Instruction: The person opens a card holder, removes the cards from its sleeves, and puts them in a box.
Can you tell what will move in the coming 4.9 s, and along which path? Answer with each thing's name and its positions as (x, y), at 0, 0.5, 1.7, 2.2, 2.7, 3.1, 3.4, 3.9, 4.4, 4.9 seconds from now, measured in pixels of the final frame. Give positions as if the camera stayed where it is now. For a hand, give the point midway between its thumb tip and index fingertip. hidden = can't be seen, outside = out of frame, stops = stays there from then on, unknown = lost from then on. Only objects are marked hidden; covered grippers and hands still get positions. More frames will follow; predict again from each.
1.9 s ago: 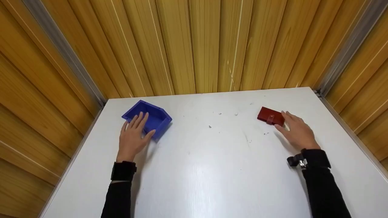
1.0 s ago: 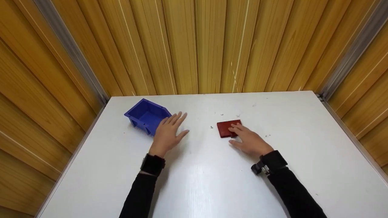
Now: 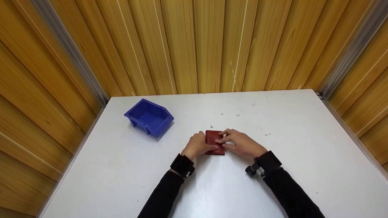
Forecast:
left hand: (214, 144) (217, 144) (224, 137) (223, 137) (222, 137) (221, 137) (217, 140) (214, 143) (221, 138) (224, 141)

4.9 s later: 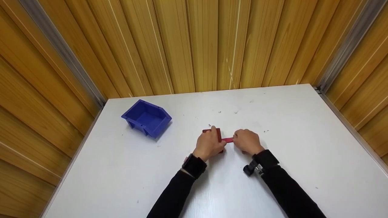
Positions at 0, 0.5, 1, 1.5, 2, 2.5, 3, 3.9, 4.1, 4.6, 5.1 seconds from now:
white card with red circles: hidden (221, 138) (221, 138) (221, 138) (221, 138) (221, 138) (221, 138) (223, 137) (221, 137) (217, 138) (209, 135)
left hand: (222, 139) (213, 133) (202, 140) (203, 143) (204, 142) (205, 142) (218, 137) (223, 138) (221, 138) (217, 139) (208, 137)
right hand: (238, 141) (240, 140) (249, 138) (250, 137) (236, 131) (228, 138) stops

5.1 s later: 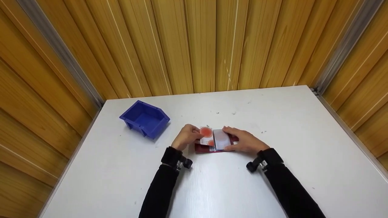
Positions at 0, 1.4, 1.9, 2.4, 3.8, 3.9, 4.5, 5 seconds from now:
blue plastic bin: (145, 119) (145, 119) (145, 121) (149, 125) stops
white card with red circles: (207, 136) (143, 113) (150, 119) (157, 128) hidden hidden (157, 133) (157, 133)
left hand: (206, 138) (142, 116) (151, 123) (156, 126) (161, 129) (161, 129) (191, 127) (209, 148)

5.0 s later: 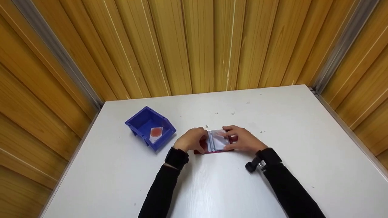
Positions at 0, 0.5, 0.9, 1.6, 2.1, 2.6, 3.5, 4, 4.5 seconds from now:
white card with red circles: hidden hidden (221, 140) (221, 140) (221, 140) (221, 139) (213, 139) (207, 140) (202, 129)
left hand: (208, 149) (209, 148) (215, 129) (210, 142) (215, 141) (221, 139) (213, 141) (207, 141) (201, 130)

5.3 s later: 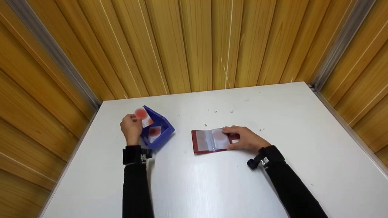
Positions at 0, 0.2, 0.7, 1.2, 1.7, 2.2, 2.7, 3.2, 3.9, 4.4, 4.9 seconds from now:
white card with red circles: (143, 117) (143, 118) (151, 123) (158, 128) (160, 130) (158, 131) (157, 132) stops
left hand: (142, 119) (141, 120) (150, 124) (159, 128) (159, 129) (159, 130) (161, 122) (205, 142) (208, 145) (208, 124) (207, 143)
right hand: (227, 142) (227, 142) (227, 141) (227, 142) (227, 141) (227, 141) (227, 141) (227, 142) (226, 137) (219, 133) (221, 142)

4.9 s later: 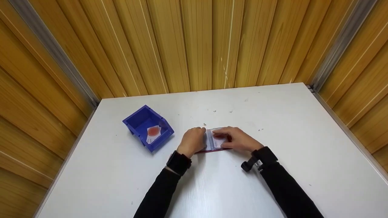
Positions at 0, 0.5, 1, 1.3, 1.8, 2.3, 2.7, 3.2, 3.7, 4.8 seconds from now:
white card with red circles: (219, 139) (219, 139) (221, 137) (221, 138) (220, 138) (212, 137) (207, 138) (203, 130) (169, 111) (146, 120)
left hand: (206, 142) (212, 140) (218, 133) (220, 137) (220, 138) (212, 138) (207, 139) (201, 131) (169, 113) (146, 123)

